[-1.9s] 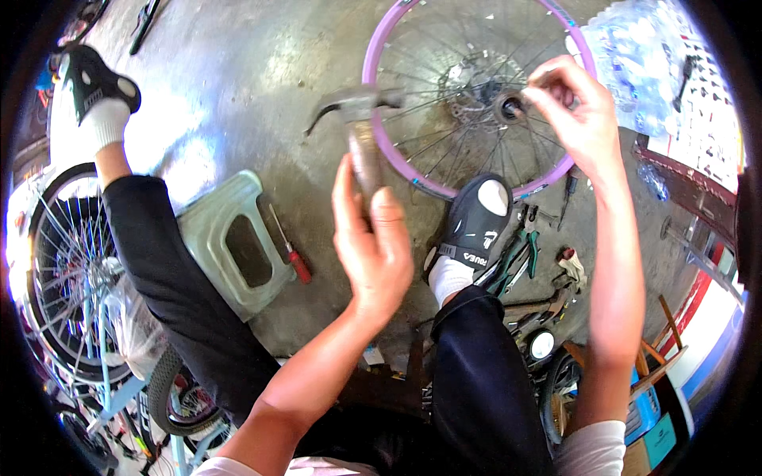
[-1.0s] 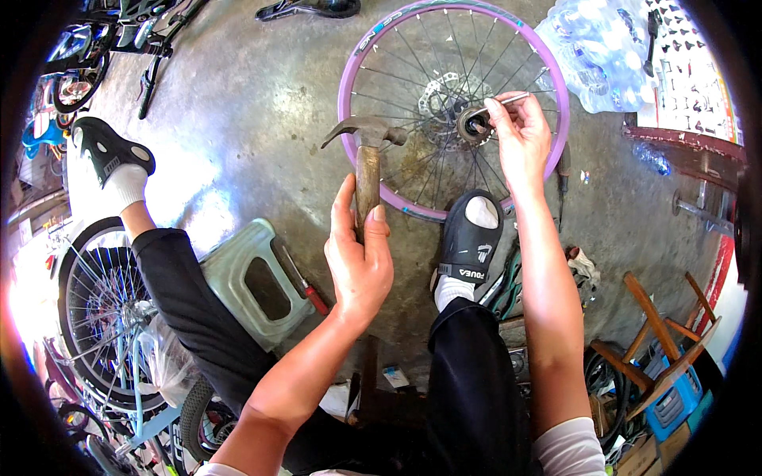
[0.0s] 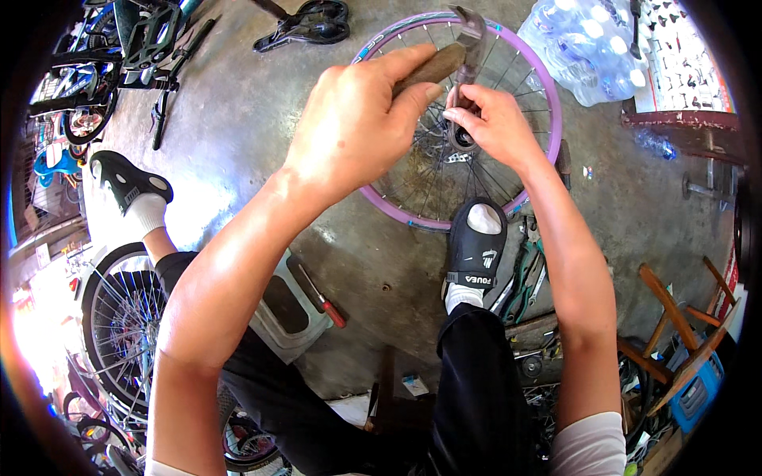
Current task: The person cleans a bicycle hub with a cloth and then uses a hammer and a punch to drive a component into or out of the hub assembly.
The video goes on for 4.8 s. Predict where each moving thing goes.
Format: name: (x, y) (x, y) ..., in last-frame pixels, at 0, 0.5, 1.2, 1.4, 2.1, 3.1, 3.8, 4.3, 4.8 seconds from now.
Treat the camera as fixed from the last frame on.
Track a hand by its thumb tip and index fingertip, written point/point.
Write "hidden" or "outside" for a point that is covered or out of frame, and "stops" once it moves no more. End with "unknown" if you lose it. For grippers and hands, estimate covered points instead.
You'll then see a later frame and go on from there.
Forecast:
claw hammer with wooden handle: (441, 63) (420, 75) (357, 94) (356, 103) (365, 151) (384, 188) (372, 198) (381, 185) (385, 131)
thin metal punch: (456, 105) (446, 110) (429, 108) (427, 113) (426, 133) hidden (512, 116) (501, 122) (489, 121)
left hand: (427, 87)/(424, 48) (401, 102)/(399, 62) (359, 143)/(346, 111) (352, 151)/(332, 118) (362, 191)/(344, 160) (382, 224)/(367, 199) (372, 229)/(361, 209) (377, 222)/(365, 198) (379, 165)/(364, 125)
right hand: (449, 113)/(457, 108) (440, 119)/(449, 113) (437, 126)/(441, 117) (439, 131)/(441, 124) (437, 138)/(440, 131) (449, 144)/(448, 142) (507, 112)/(508, 109) (496, 117)/(497, 116) (483, 118)/(486, 117)

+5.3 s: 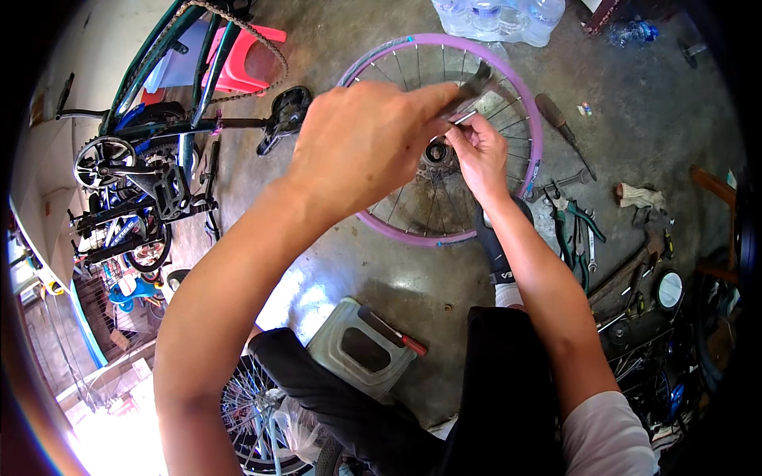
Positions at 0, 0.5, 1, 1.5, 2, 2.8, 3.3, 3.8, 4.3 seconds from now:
claw hammer with wooden handle: (450, 104) (475, 93) (406, 47) (366, 97) (333, 84) (315, 87) (338, 133) (288, 149) (315, 179)
thin metal punch: (454, 125) (451, 124) (422, 126) (410, 129) (412, 130) (411, 135) (404, 137) (402, 139) (401, 149)
left hand: (431, 127)/(449, 90) (438, 126)/(455, 93) (392, 83)/(392, 43) (356, 125)/(345, 104) (328, 108)/(319, 92) (313, 118)/(304, 97) (328, 159)/(321, 145) (299, 178)/(289, 165) (318, 211)/(308, 194)
right hand: (445, 126)/(446, 124) (436, 132)/(442, 130) (415, 128)/(422, 124) (406, 135)/(412, 126) (406, 134)/(413, 126) (408, 143)/(413, 136) (407, 148)/(413, 138) (408, 151)/(411, 141) (413, 158)/(413, 149)

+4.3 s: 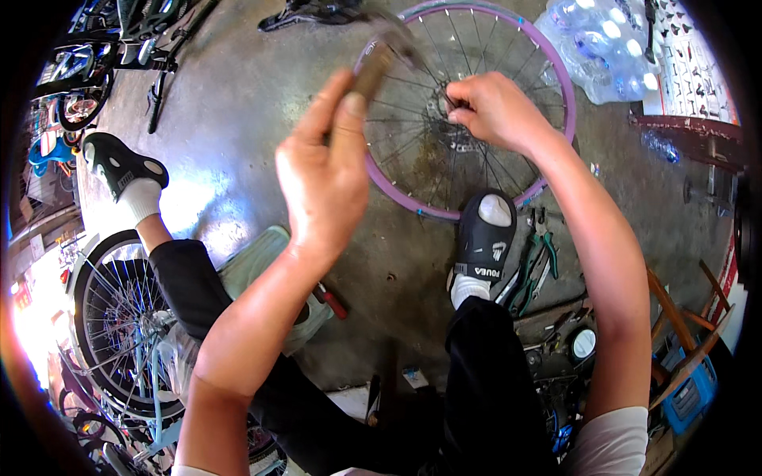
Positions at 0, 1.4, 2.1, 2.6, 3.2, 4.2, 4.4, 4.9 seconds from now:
claw hammer with wooden handle: (371, 71) (377, 167) (353, 190) (384, 168) (526, 51) (369, 190) (338, 235) (351, 244)
thin metal punch: (449, 100) hidden (446, 179) (512, 110) (506, 100) (553, 201) (527, 268) hidden
left hand: (355, 110)/(343, 86) (403, 211)/(381, 178) (360, 232)/(349, 209) (370, 211)/(359, 184) (509, 80)/(517, 36) (327, 220)/(325, 184) (314, 243)/(314, 224) (328, 267)/(324, 250)
right hand: (455, 116)/(461, 108) (465, 135)/(463, 131) (454, 185)/(456, 178) (506, 106)/(509, 104) (497, 98)/(500, 98) (554, 196)/(550, 195) (523, 264)/(524, 265) (593, 260)/(604, 250)

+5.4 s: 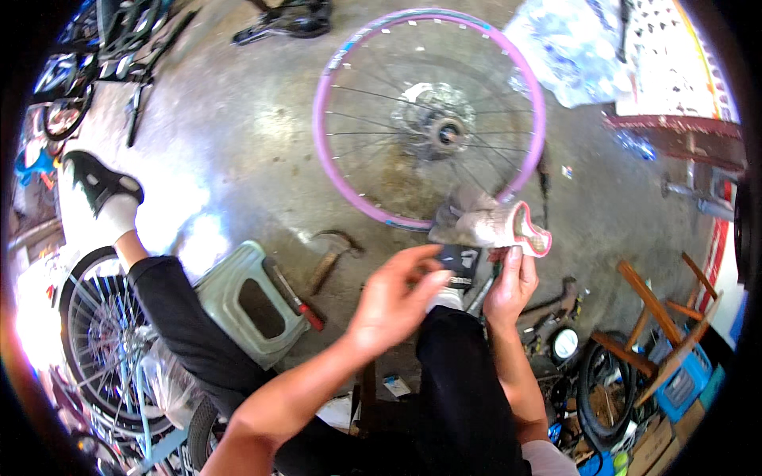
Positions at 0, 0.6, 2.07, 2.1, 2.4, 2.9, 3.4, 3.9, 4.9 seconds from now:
dirty work glove with pink-edged cuff: (491, 223) (452, 218) (444, 203) (442, 201) (457, 184) (441, 155) (444, 155) (463, 144) (436, 154)
left hand: (439, 274)/(434, 247) (448, 251)/(448, 234) (403, 196)/(408, 198) (404, 194)/(411, 195) (419, 193)/(418, 199) (387, 241)/(382, 234) (339, 283)/(338, 282) (403, 220)/(400, 216) (354, 282)/(353, 271)
right hand: (511, 250)/(505, 236) (460, 272)/(469, 246) (466, 244)/(482, 213) (455, 246)/(477, 208) (472, 189)/(486, 164) (455, 139)/(463, 136) (462, 142)/(465, 133) (466, 127)/(461, 113) (454, 152)/(454, 154)

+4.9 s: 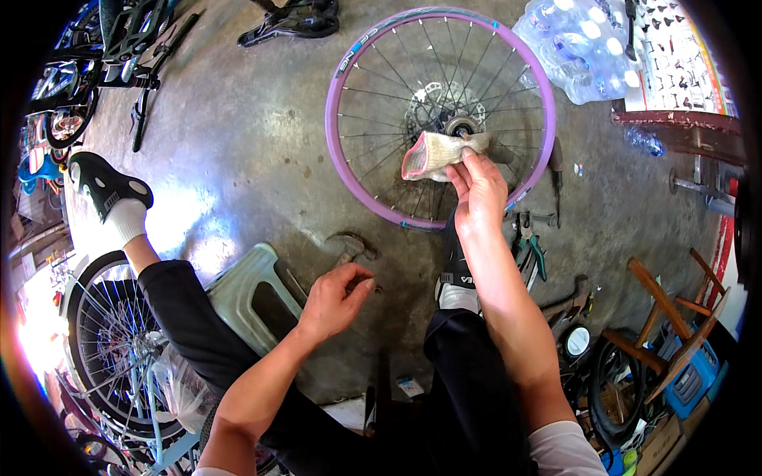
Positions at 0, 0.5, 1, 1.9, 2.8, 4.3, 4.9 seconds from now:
dirty work glove with pink-edged cuff: (450, 154) (473, 134) (461, 174) (461, 149) (475, 124) (456, 149) (491, 132)
right hand: (468, 151)/(468, 154) (483, 126)/(482, 115) (486, 174)/(482, 173) (475, 144)/(483, 143) (485, 115)/(488, 105) (468, 149)/(471, 149) (500, 130)/(499, 124)

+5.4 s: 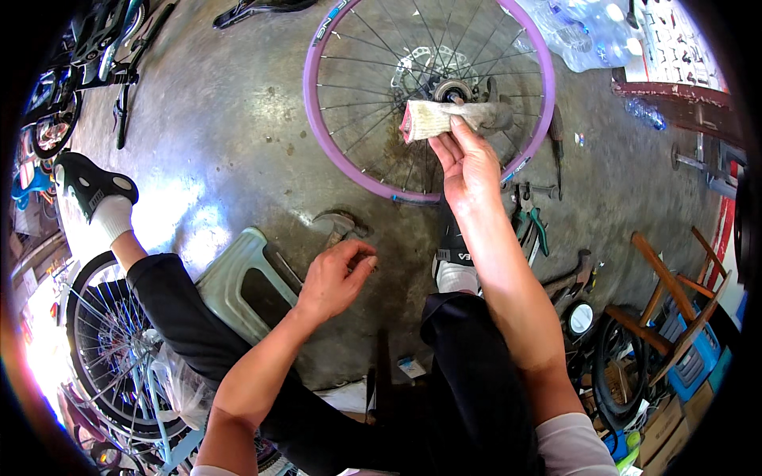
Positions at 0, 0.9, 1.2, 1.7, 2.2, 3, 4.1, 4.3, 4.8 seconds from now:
dirty work glove with pink-edged cuff: (454, 118) (455, 118) (473, 98) (460, 129) (468, 84) (461, 88) (461, 116) (468, 109) (469, 128)
left hand: (370, 260)/(369, 249) (369, 259)/(369, 247) (365, 255)/(365, 245) (367, 255)/(368, 245) (369, 257)/(367, 247) (371, 256)/(371, 248) (422, 113)/(411, 105) (435, 129)/(417, 120) (409, 142)/(402, 141)
right hand: (457, 119)/(451, 117) (459, 119)/(457, 119) (474, 89)/(480, 82) (473, 129)/(471, 128) (475, 76)/(483, 70) (469, 87)/(474, 71) (464, 114)/(463, 114) (470, 104)/(475, 102) (470, 128)/(472, 131)

